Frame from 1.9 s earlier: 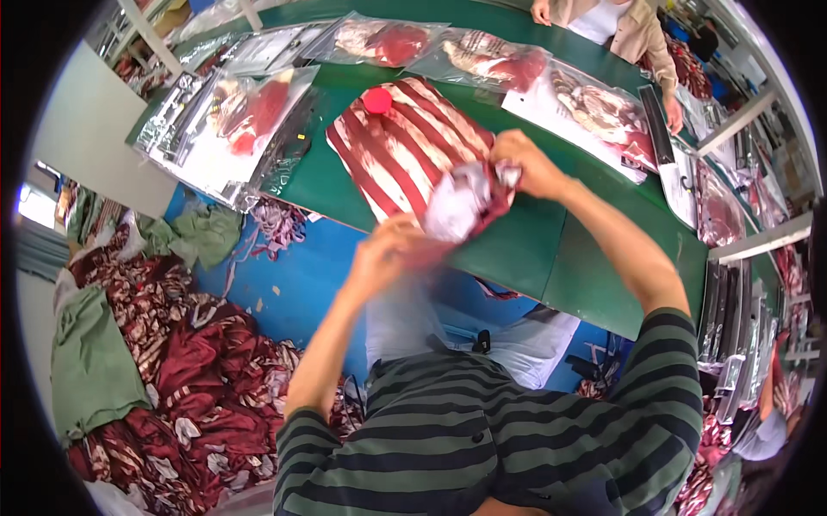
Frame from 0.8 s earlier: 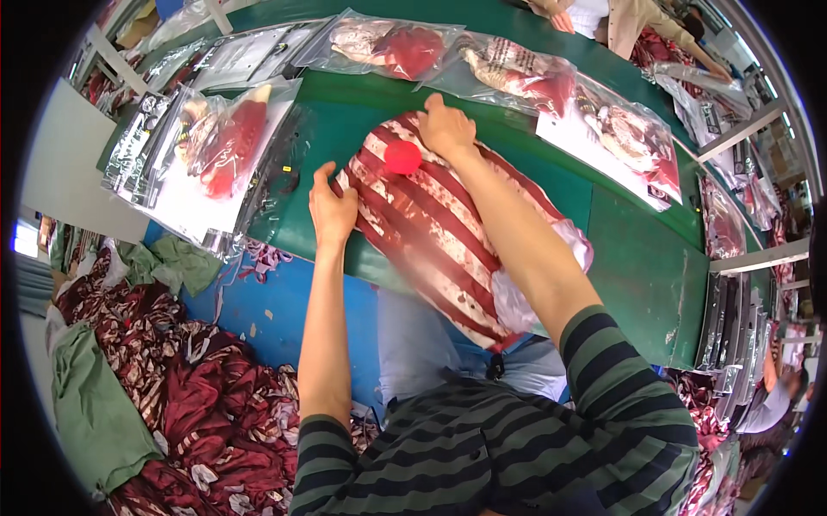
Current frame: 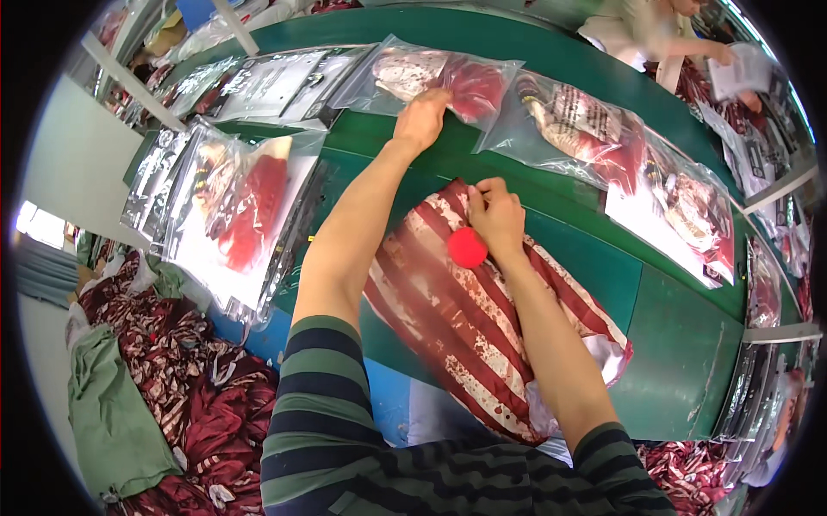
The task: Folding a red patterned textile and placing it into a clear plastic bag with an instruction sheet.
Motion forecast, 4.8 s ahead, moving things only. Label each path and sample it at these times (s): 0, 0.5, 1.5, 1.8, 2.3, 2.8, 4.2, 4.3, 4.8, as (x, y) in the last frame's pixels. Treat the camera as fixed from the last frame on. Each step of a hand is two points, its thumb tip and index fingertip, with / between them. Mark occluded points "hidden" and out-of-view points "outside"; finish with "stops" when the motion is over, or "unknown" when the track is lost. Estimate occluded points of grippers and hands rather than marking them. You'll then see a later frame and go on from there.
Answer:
red and cream striped garment: (485, 310) (480, 370) (480, 370) (480, 370) (480, 370) (480, 370) (481, 376) (478, 373) (509, 358)
bagged cream mask with red hat: (433, 83) (409, 153) (472, 358) (483, 336) (470, 318) (461, 311) (532, 356) (524, 362) (609, 388)
clear bag with instruction sheet: (291, 84) (291, 84) (291, 84) (291, 84) (291, 84) (291, 84) (291, 84) (291, 84) (354, 92)
left hand: (438, 105)/(447, 91) (334, 18)/(349, 5) (403, 231)/(400, 214) (398, 211)/(381, 220) (395, 225)/(373, 239) (389, 225)/(369, 239) (405, 264)/(412, 253) (409, 259)/(408, 250) (414, 129)/(388, 117)
right hand: (467, 192)/(480, 185) (435, 123)/(447, 108) (570, 298)/(601, 275) (415, 210)/(458, 172) (424, 228)/(466, 204) (430, 227)/(462, 198) (448, 247)/(468, 224) (432, 257)/(452, 233) (507, 286)/(517, 276)

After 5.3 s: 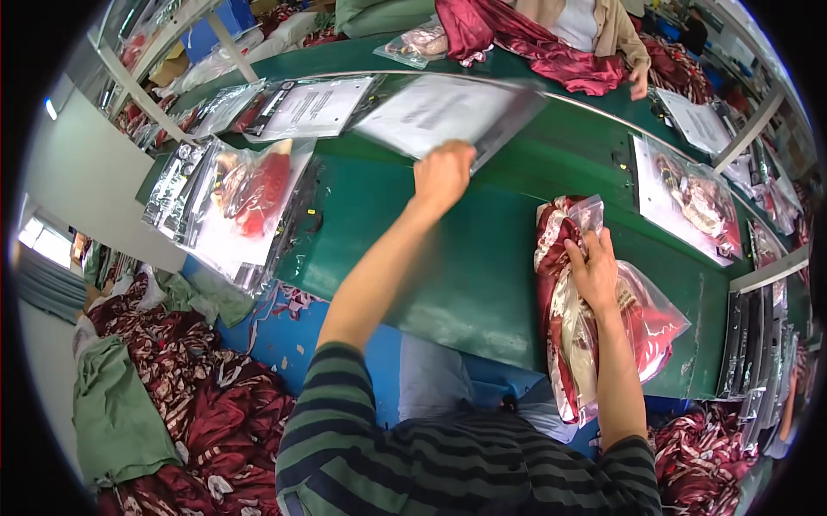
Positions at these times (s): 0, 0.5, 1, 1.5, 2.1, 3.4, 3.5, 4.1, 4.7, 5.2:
red and cream striped garment: (561, 303) (578, 312) (608, 316) (577, 353) (498, 246) (472, 263) (470, 261) (456, 249) (471, 258) (485, 249)
bagged cream mask with red hat: (618, 316) (629, 326) (657, 344) (625, 343) (512, 220) (471, 226) (469, 224) (476, 223) (480, 232) (478, 235)
clear bag with instruction sheet: (446, 116) (425, 244) (469, 268) (492, 266) (440, 213) (440, 227) (439, 227) (448, 216) (456, 226) (461, 232)
left hand: (470, 154)/(464, 154) (336, 213)/(347, 201) (530, 277)/(524, 258) (543, 275)/(552, 265) (553, 282)/(560, 273) (381, 165)/(388, 173) (378, 169)/(383, 177) (383, 124)/(387, 132) (405, 140)/(411, 144) (417, 137)/(423, 147)
right hand: (569, 245)/(580, 240) (599, 256)/(607, 252) (645, 270)/(651, 269) (565, 303)/(570, 294) (439, 180)/(433, 171) (410, 192)/(395, 173) (410, 194)/(396, 174) (420, 157)/(428, 147) (432, 189)/(429, 176) (408, 262)/(390, 247)

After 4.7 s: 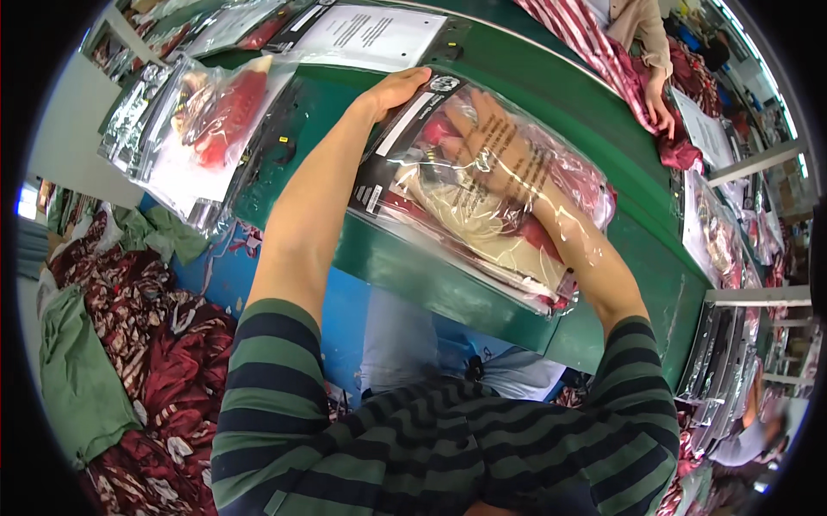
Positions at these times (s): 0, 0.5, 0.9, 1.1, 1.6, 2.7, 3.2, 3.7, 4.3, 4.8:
red and cream striped garment: (478, 226) (494, 219) (480, 225) (484, 224) (490, 242) (560, 275) (571, 287) (566, 284) (564, 284) (571, 283)
bagged cream mask with red hat: (498, 200) (499, 205) (480, 212) (484, 214) (487, 227) (566, 249) (581, 261) (578, 254) (580, 256) (581, 262)
clear bag with instruction sheet: (478, 191) (486, 199) (472, 207) (477, 209) (480, 224) (563, 249) (578, 261) (574, 257) (570, 269) (575, 269)
left hand: (428, 74)/(432, 80) (443, 74)/(445, 87) (437, 82)/(429, 81) (485, 83)/(468, 70) (457, 320)/(473, 297) (538, 331)/(562, 325) (552, 310)/(586, 305) (566, 278)/(602, 264) (546, 296)/(586, 293) (555, 330)/(590, 327)
right hand: (452, 139)/(450, 122) (409, 220)/(388, 198) (530, 222)/(538, 187) (551, 222)/(554, 187) (584, 238)/(581, 229) (601, 325)/(607, 315) (596, 348)/(599, 340) (585, 356)/(589, 348) (558, 360)/(569, 350) (564, 370)/(570, 365)

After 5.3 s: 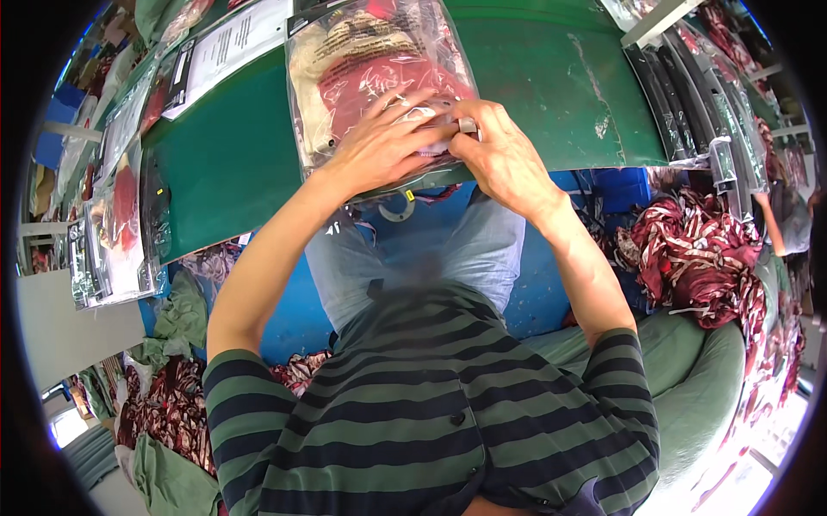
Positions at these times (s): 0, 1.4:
red and cream striped garment: (385, 97) (415, 134)
bagged cream mask with red hat: (380, 80) (411, 119)
clear bag with instruction sheet: (382, 90) (415, 134)
left hand: (422, 152)/(449, 116) (454, 178)/(465, 159)
right hand: (467, 147)/(466, 139) (483, 222)/(485, 223)

